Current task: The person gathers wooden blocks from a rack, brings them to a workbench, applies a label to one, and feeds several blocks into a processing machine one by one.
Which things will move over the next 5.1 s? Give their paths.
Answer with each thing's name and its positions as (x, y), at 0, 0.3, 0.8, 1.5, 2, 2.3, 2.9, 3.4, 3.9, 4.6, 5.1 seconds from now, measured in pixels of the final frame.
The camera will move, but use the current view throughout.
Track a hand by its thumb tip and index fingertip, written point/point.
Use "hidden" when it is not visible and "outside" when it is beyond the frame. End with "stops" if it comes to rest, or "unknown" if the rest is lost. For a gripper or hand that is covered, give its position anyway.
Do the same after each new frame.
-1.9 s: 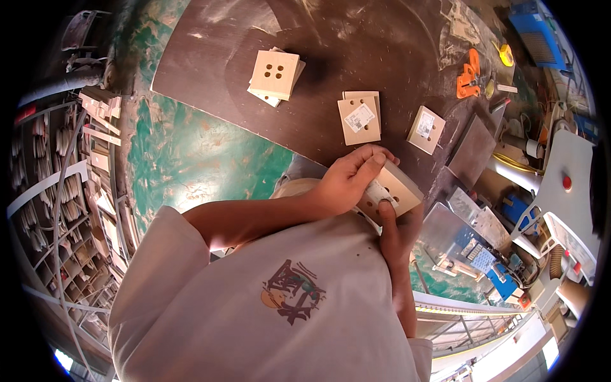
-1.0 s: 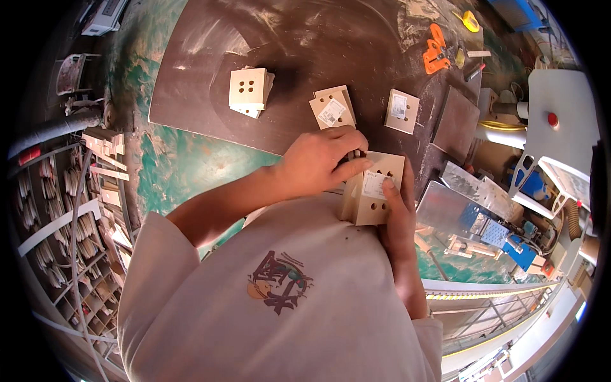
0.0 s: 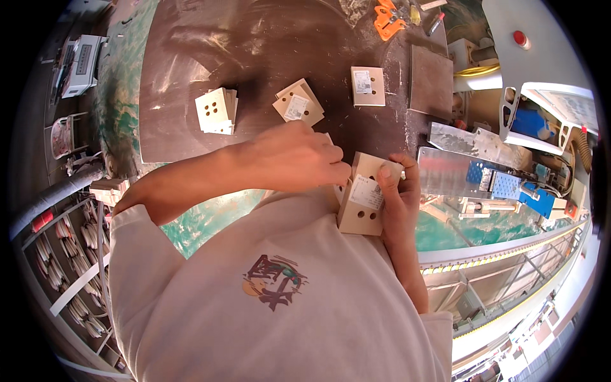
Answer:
labelled wooden block with holes: (368, 194) (384, 188) (390, 147) (371, 140) (371, 140) (371, 140) hidden hidden hidden hidden hidden
labelled wooden block with holes: (334, 170) (334, 171) (316, 188) (320, 197) (319, 199) (436, 171) (363, 136) (366, 135) (366, 135) (366, 135) hidden
labelled wooden block with holes: (298, 106) (298, 106) (298, 106) (298, 106) (298, 106) (298, 106) (298, 106) (293, 123) (314, 178) (385, 151) (374, 124)
thin beige edge-banding strip: hidden (352, 181) (337, 204) (327, 204) (306, 200) (247, 187) hidden hidden hidden hidden hidden
left hand: (328, 178)/(327, 169) (318, 184)/(315, 179) (299, 200)/(282, 181) (288, 207)/(277, 194) (279, 199)/(266, 193) (236, 198)/(225, 196) (264, 170)/(262, 166) (280, 125)/(288, 125) (290, 143)/(305, 147) (205, 183)/(214, 186) (276, 177)/(273, 172)
right hand: (385, 169)/(390, 158) (410, 168)/(411, 162) (406, 138)/(414, 136) (328, 164)/(319, 169) (321, 177)/(324, 168) (431, 161)/(427, 156) (354, 134)/(369, 115) (286, 140)/(299, 96) (314, 179)/(336, 169) (384, 147)/(394, 148) (301, 112)/(316, 79)

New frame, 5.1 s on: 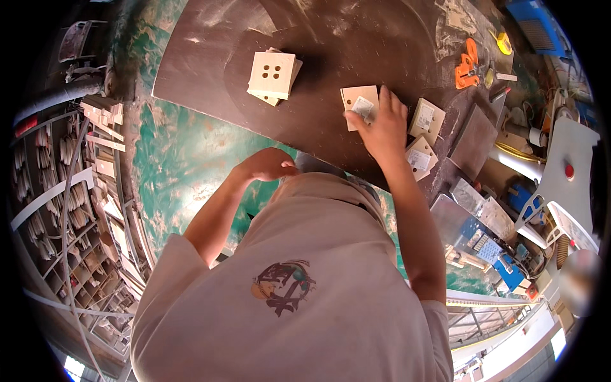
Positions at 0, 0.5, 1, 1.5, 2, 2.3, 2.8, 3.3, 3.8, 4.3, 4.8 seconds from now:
labelled wooden block with holes: (419, 159) (419, 159) (419, 159) (419, 159) (419, 159) (419, 159) (419, 159) (407, 153) (450, 213) (466, 230) (466, 218)
labelled wooden block with holes: (361, 107) (372, 152) (364, 220) (453, 248) (472, 224) (472, 223) (472, 220) (489, 231) hidden hidden hidden
thin beige edge-banding strip: hidden hidden (360, 200) (304, 217) hidden hidden hidden hidden hidden hidden hidden
left hand: (297, 166)/(292, 158) (355, 133)/(359, 128) (347, 200)/(331, 208) (293, 224)/(286, 236) (311, 176)/(308, 165) (329, 187)/(329, 176) (385, 161)/(381, 153) (378, 159)/(383, 129) (417, 208)/(441, 191) (449, 233)/(461, 222) (429, 187)/(440, 180)
right hand: (355, 116)/(384, 90) (368, 146)/(392, 121) (364, 235)/(373, 222) (458, 252)/(455, 244) (464, 237)/(466, 233) (459, 226)/(463, 228) (457, 228)/(462, 228) (472, 239)/(476, 236) (480, 248)/(484, 243) (437, 241)/(443, 229) (442, 228)/(448, 223)

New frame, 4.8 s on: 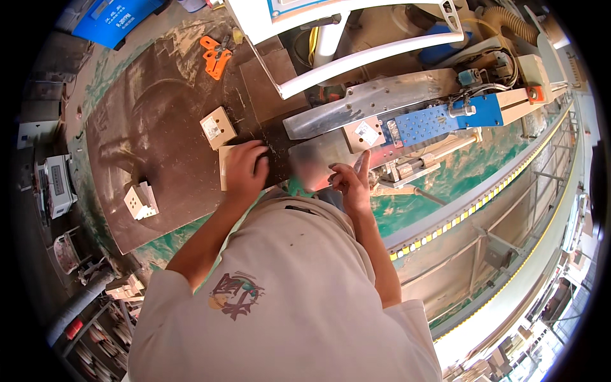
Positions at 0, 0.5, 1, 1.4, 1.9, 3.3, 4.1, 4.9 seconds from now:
labelled wooden block with holes: hidden hidden (235, 169) (235, 169) (235, 169) (241, 168) (295, 162) (357, 137)
labelled wooden block with holes: (227, 167) (233, 168) (280, 161) (328, 151) (354, 140) (378, 129) (431, 111) hidden
labelled wooden block with holes: (364, 134) (365, 134) (396, 120) (425, 110) hidden hidden hidden hidden
left hand: (265, 161)/(264, 148) (244, 183)/(226, 160) (277, 186)/(273, 156) (331, 174)/(340, 154) (338, 164)/(343, 145) (255, 185)/(236, 160) (293, 184)/(291, 155) (347, 158)/(356, 139)
right hand: (343, 168)/(365, 155) (340, 168)/(365, 153) (377, 148)/(385, 138) (409, 139)/(409, 132) (435, 131)/(435, 121) (357, 157)/(381, 146) (418, 138)/(418, 129) (356, 178)/(356, 162)

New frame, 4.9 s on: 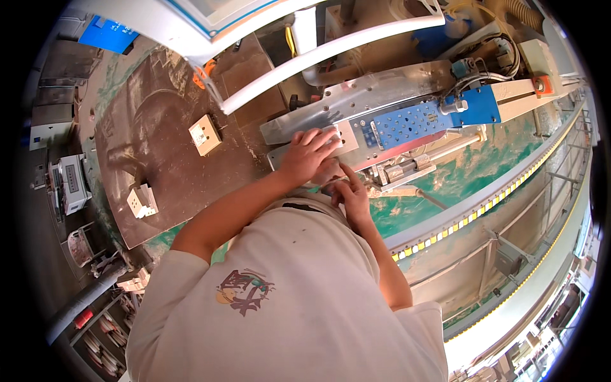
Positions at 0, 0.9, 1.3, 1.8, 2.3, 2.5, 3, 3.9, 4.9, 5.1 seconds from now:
labelled wooden block with holes: (339, 139) (335, 139) (333, 142) (335, 140) (361, 130) (387, 116) hidden hidden hidden hidden
labelled wooden block with holes: (204, 135) (206, 132) (205, 134) (205, 137) (205, 137) (205, 137) (205, 137) (204, 134) (329, 152) (345, 136)
left hand: (329, 161)/(337, 142) (227, 136)/(203, 124) (221, 144)/(202, 127) (299, 155)/(307, 143) (332, 132)/(344, 126) (363, 122)/(371, 111) (411, 103)/(416, 88) (222, 144)/(200, 128) (310, 190)/(320, 164) (330, 176)/(339, 149)
right hand: (339, 181)/(342, 164) (310, 177)/(341, 160) (307, 182)/(337, 160) (307, 180)/(340, 161) (334, 163)/(364, 151) (361, 154)/(372, 141) (420, 135)/(423, 124) (330, 175)/(325, 165) (381, 153)/(378, 147) (348, 173)/(352, 160)

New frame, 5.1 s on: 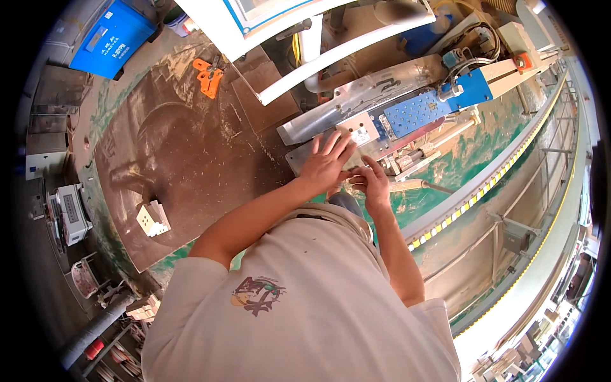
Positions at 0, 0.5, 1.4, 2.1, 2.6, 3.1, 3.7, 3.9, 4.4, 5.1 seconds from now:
labelled wooden block with holes: (358, 131) (363, 129) (417, 99) hidden hidden hidden hidden hidden hidden hidden
four-hole square wooden block: (146, 221) (146, 221) (146, 221) (146, 221) (148, 218) (252, 173) (369, 132) (373, 126) (372, 123) (424, 96)
pale square wooden block: hidden hidden hidden hidden hidden (147, 224) (156, 211) (178, 197) (217, 161) (296, 151)
four-hole square wooden block: hidden hidden hidden hidden hidden (149, 222) (161, 213) (182, 199) (220, 165) (216, 162)
small stack of pale wooden blocks: (158, 220) (158, 220) (158, 220) (158, 220) (158, 220) (158, 220) (165, 214) (185, 201) (223, 169) (220, 167)
left hand: (347, 171)/(353, 145) (330, 164)/(338, 148) (273, 148)/(273, 143) (237, 170)/(235, 164) (158, 212)/(141, 214) (244, 170)/(255, 159) (151, 200)/(149, 204) (171, 187)/(163, 189) (221, 160)/(196, 150) (292, 171)/(279, 140)
right hand: (364, 167)/(364, 155) (345, 164)/(364, 148) (405, 131)/(406, 122) (413, 150)/(409, 142) (346, 150)/(340, 145) (269, 184)/(263, 165) (383, 149)/(386, 144) (363, 155)/(374, 145) (351, 158)/(372, 145) (414, 125)/(413, 119)

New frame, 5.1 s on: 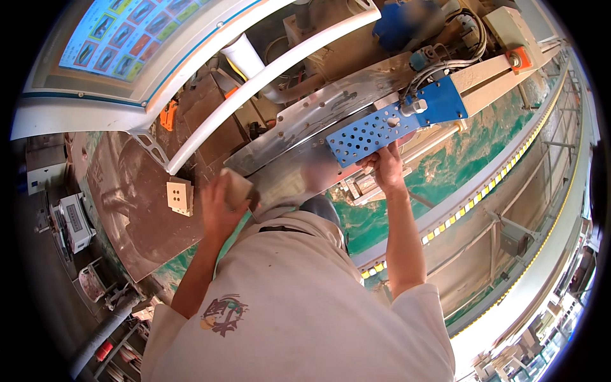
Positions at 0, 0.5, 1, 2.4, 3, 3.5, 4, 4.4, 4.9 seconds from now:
pale square wooden block: (237, 189) (284, 184) (298, 179) (326, 144) (388, 107) hidden hidden hidden hidden
four-hole square wooden block: (178, 196) (178, 196) (178, 196) (180, 192) (271, 189) (296, 167) (288, 184) (283, 194) (305, 167)
left hand: (244, 201)/(226, 174) (288, 195)/(281, 159) (249, 198)/(242, 176) (191, 203)/(172, 183) (270, 208)/(266, 179) (297, 188)/(294, 167) (285, 204)/(286, 182) (277, 212)/(277, 183) (303, 177)/(294, 158)
right hand: (377, 142)/(377, 134) (370, 161)/(367, 151) (314, 193)/(315, 182) (315, 178)/(338, 159) (381, 140)/(381, 131) (371, 169)/(369, 158) (306, 201)/(313, 186) (302, 202)/(311, 184) (317, 202)/(323, 189)

